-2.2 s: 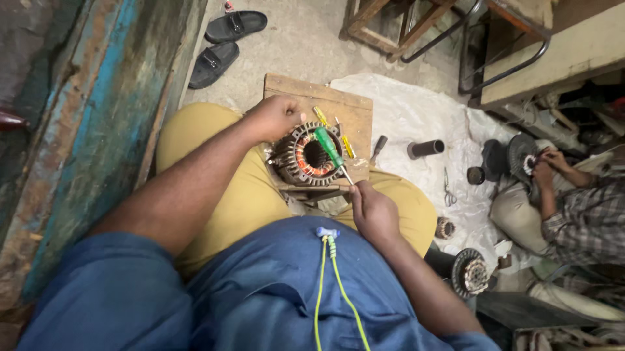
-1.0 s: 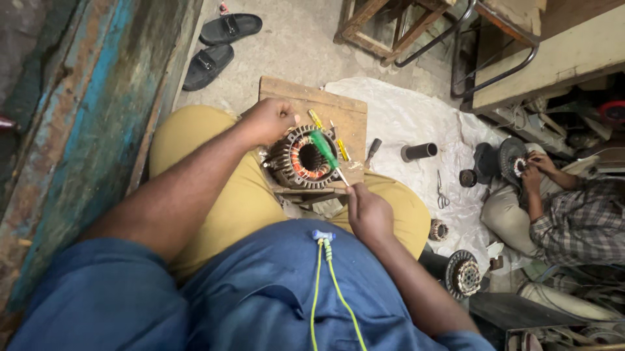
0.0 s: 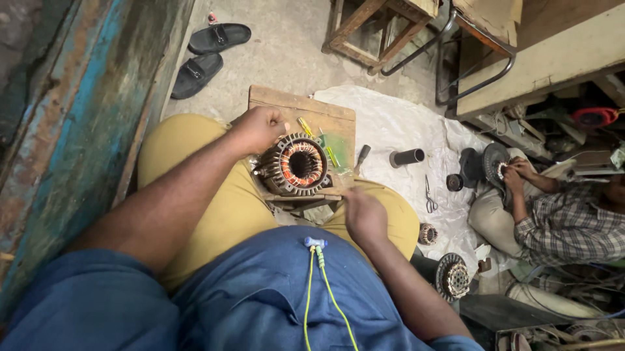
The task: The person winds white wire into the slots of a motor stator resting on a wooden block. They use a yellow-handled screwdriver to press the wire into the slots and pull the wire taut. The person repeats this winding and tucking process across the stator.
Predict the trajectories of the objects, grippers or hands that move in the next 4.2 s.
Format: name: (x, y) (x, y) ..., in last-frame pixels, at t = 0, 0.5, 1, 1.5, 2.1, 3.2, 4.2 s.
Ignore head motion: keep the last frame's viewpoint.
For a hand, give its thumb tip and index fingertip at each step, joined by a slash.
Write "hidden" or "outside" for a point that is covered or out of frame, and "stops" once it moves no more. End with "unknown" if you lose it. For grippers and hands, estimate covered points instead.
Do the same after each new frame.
green-handled screwdriver: (329, 161) (344, 162) (316, 167) (324, 163) (325, 164) (303, 175) (354, 153)
right hand: (349, 194)/(352, 197) (351, 193)/(352, 198) (338, 196)/(346, 201) (339, 193)/(343, 196) (339, 194)/(344, 198) (333, 201)/(341, 203) (363, 174)/(356, 186)

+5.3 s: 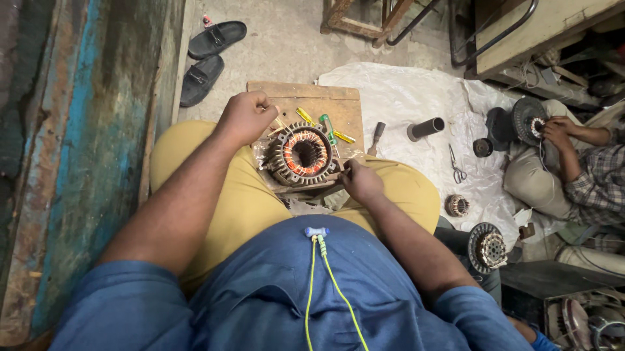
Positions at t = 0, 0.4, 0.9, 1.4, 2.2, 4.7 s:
green-handled screwdriver: (331, 137) (331, 140) (327, 146) (338, 154) stops
white winding wire: hidden hidden (344, 161) (344, 161) (300, 198) (355, 171)
left hand: (277, 111)/(266, 112) (272, 116)/(266, 117) (247, 115)/(246, 122) (244, 152)/(248, 150) (309, 239)/(312, 223) (264, 175)/(264, 166)
right hand: (340, 175)/(347, 169) (339, 175)/(346, 169) (335, 171)/(343, 165) (335, 168)/(341, 164) (310, 233)/(306, 217) (516, 239)/(519, 232)

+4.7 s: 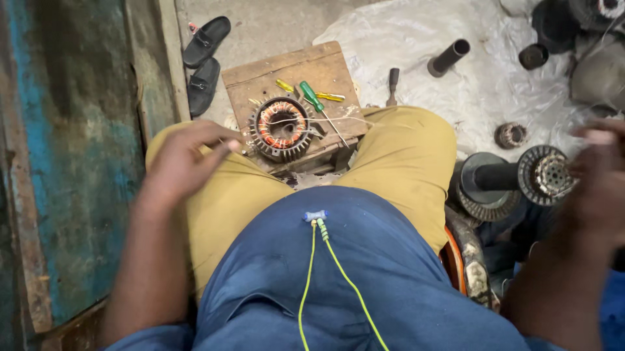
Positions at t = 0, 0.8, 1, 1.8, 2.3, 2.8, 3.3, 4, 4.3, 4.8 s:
white winding wire: (337, 120) (330, 157) (383, 132) (353, 128) (352, 123) (317, 160) (289, 168) (283, 158) (282, 140) (285, 124)
left hand: (238, 147)/(238, 139) (262, 150)/(264, 141) (258, 129)/(261, 115) (271, 111)/(271, 110) (293, 106)/(290, 103) (276, 145)/(277, 155) (270, 162)/(273, 164) (260, 146)/(256, 143) (256, 125)/(251, 121) (260, 118)/(255, 112)
right hand: (551, 139)/(555, 130) (387, 168)/(384, 165) (480, 122)/(478, 125) (421, 138)/(419, 136) (412, 142)/(412, 139) (351, 171)/(348, 161) (315, 189)/(304, 182) (313, 174)/(305, 168) (316, 160)/(305, 148) (314, 131)/(308, 106)

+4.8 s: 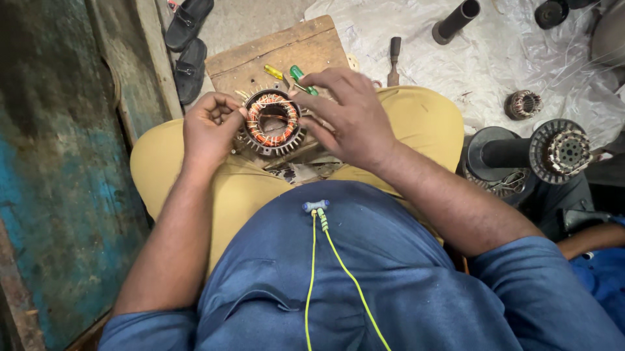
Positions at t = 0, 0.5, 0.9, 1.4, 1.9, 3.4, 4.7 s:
white winding wire: (272, 116) (266, 105) (264, 108) (263, 102) (262, 106) (258, 109) (256, 107)
left hand: (245, 110)/(238, 105) (239, 104)/(232, 102) (251, 108)/(244, 104) (250, 106)/(243, 101) (251, 108)/(245, 103) (238, 104)/(236, 103) (236, 99)/(236, 99)
right hand: (303, 125)/(294, 98) (294, 115)/(287, 101) (290, 131)/(274, 116) (283, 113)/(273, 100) (289, 117)/(275, 107) (287, 125)/(287, 125) (282, 127)/(280, 124)

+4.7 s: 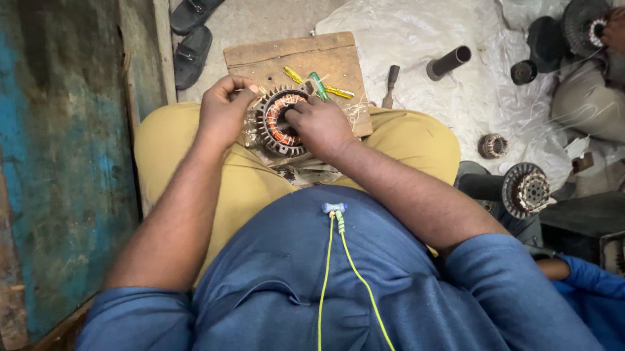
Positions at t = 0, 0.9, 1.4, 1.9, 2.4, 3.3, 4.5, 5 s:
left hand: (257, 90)/(255, 89) (264, 93)/(260, 93) stops

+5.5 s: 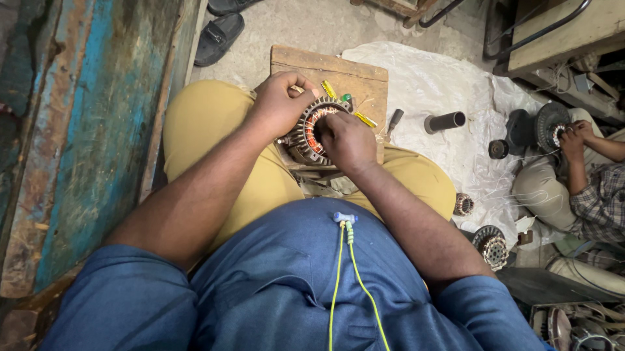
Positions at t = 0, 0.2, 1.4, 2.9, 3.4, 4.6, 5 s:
left hand: (315, 95)/(308, 94) (315, 95)/(308, 93) (309, 97)/(307, 94) (304, 116)/(312, 111) (304, 110)/(307, 98) (306, 122)/(310, 112) (308, 119)/(312, 114)
right hand: (326, 130)/(324, 125) (326, 132)/(324, 125) (330, 124)/(327, 119) (321, 123)/(327, 120) stops

